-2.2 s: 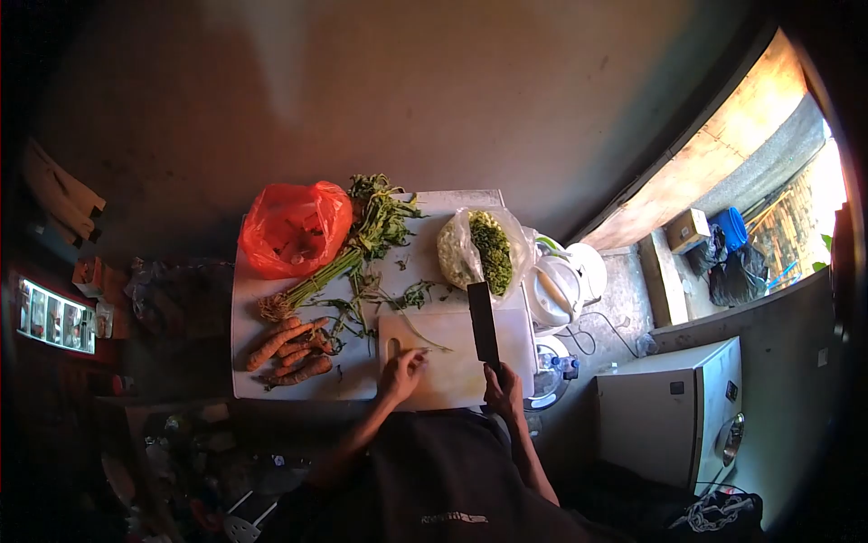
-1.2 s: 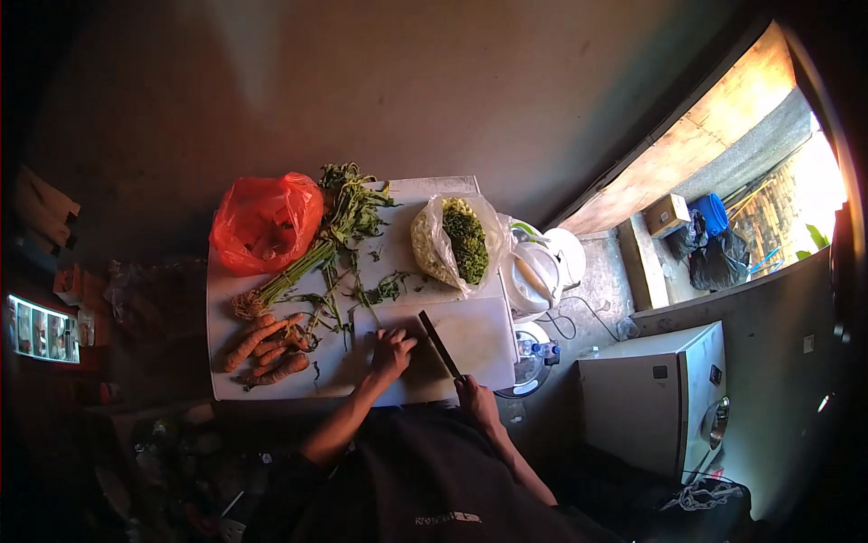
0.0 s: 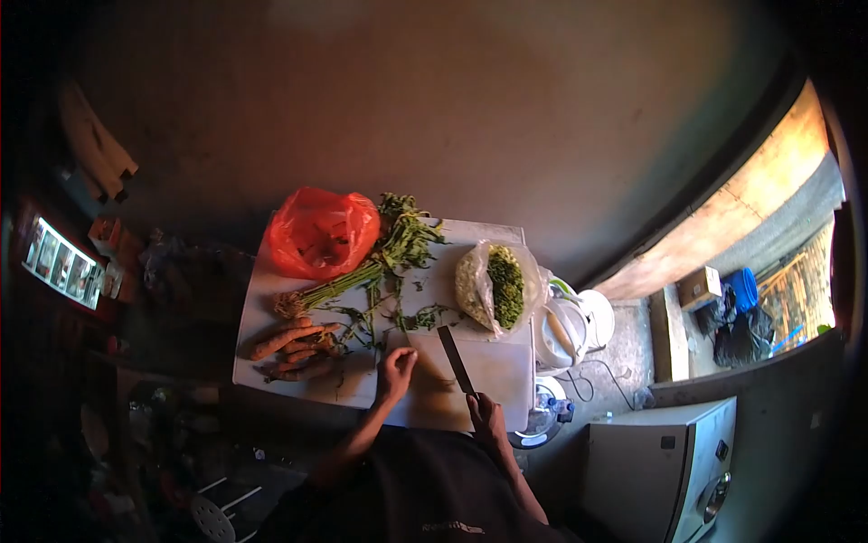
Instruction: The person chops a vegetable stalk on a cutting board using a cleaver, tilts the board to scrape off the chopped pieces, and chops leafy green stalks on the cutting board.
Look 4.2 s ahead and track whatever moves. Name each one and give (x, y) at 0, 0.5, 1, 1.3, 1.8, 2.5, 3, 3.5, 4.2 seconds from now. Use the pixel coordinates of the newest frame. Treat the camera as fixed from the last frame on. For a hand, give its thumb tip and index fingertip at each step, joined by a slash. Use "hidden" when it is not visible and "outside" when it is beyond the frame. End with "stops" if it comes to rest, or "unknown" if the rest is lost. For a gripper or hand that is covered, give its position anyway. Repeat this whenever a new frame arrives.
cleaver: (457, 364) (428, 350) (469, 364) (476, 385) (477, 394) (480, 381) (478, 371) (421, 343) (466, 352)
thin green vegetable stalk: (408, 345) (408, 345) (418, 364) (426, 367) (430, 369) (426, 369) (418, 364) (418, 364) (423, 377)
left hand: (417, 353)/(413, 351) (329, 272)/(331, 275) (426, 381)/(432, 371) (435, 379)/(446, 375) (439, 383)/(453, 377) (456, 377)/(462, 365) (446, 370)/(450, 367) (341, 276)/(337, 274) (434, 394)/(436, 382)
right hand: (471, 397)/(473, 400) (442, 384)/(441, 387) (472, 397)/(468, 403) (479, 420)/(478, 421) (481, 429)/(482, 431) (487, 417)/(485, 419) (486, 405)/(486, 407) (438, 375)/(439, 376) (473, 386)/(471, 390)

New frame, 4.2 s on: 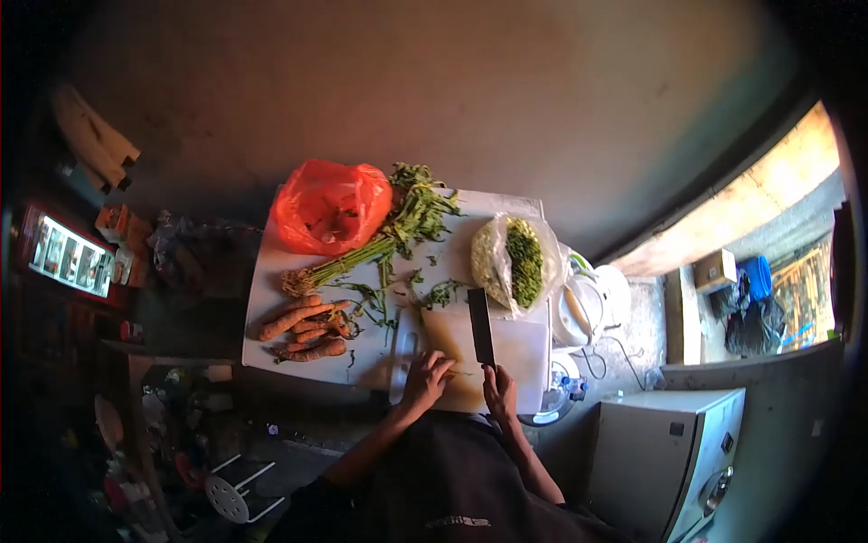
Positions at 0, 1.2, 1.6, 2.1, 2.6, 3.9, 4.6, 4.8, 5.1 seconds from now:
cleaver: (481, 331) (504, 370) (505, 372) (498, 382) (492, 364) (486, 365) (484, 357) stops
left hand: (448, 375)/(450, 363) (465, 380)/(473, 368) (472, 377)/(480, 369) (465, 380)/(471, 373) (470, 383)/(473, 376) (464, 380)/(465, 373) stops
right hand: (488, 367)/(485, 371) (520, 400)/(520, 405) (520, 407)/(520, 412) (510, 417)/(512, 421) (502, 400)/(507, 403) (491, 401)/(496, 405) (489, 392)/(496, 396) stops

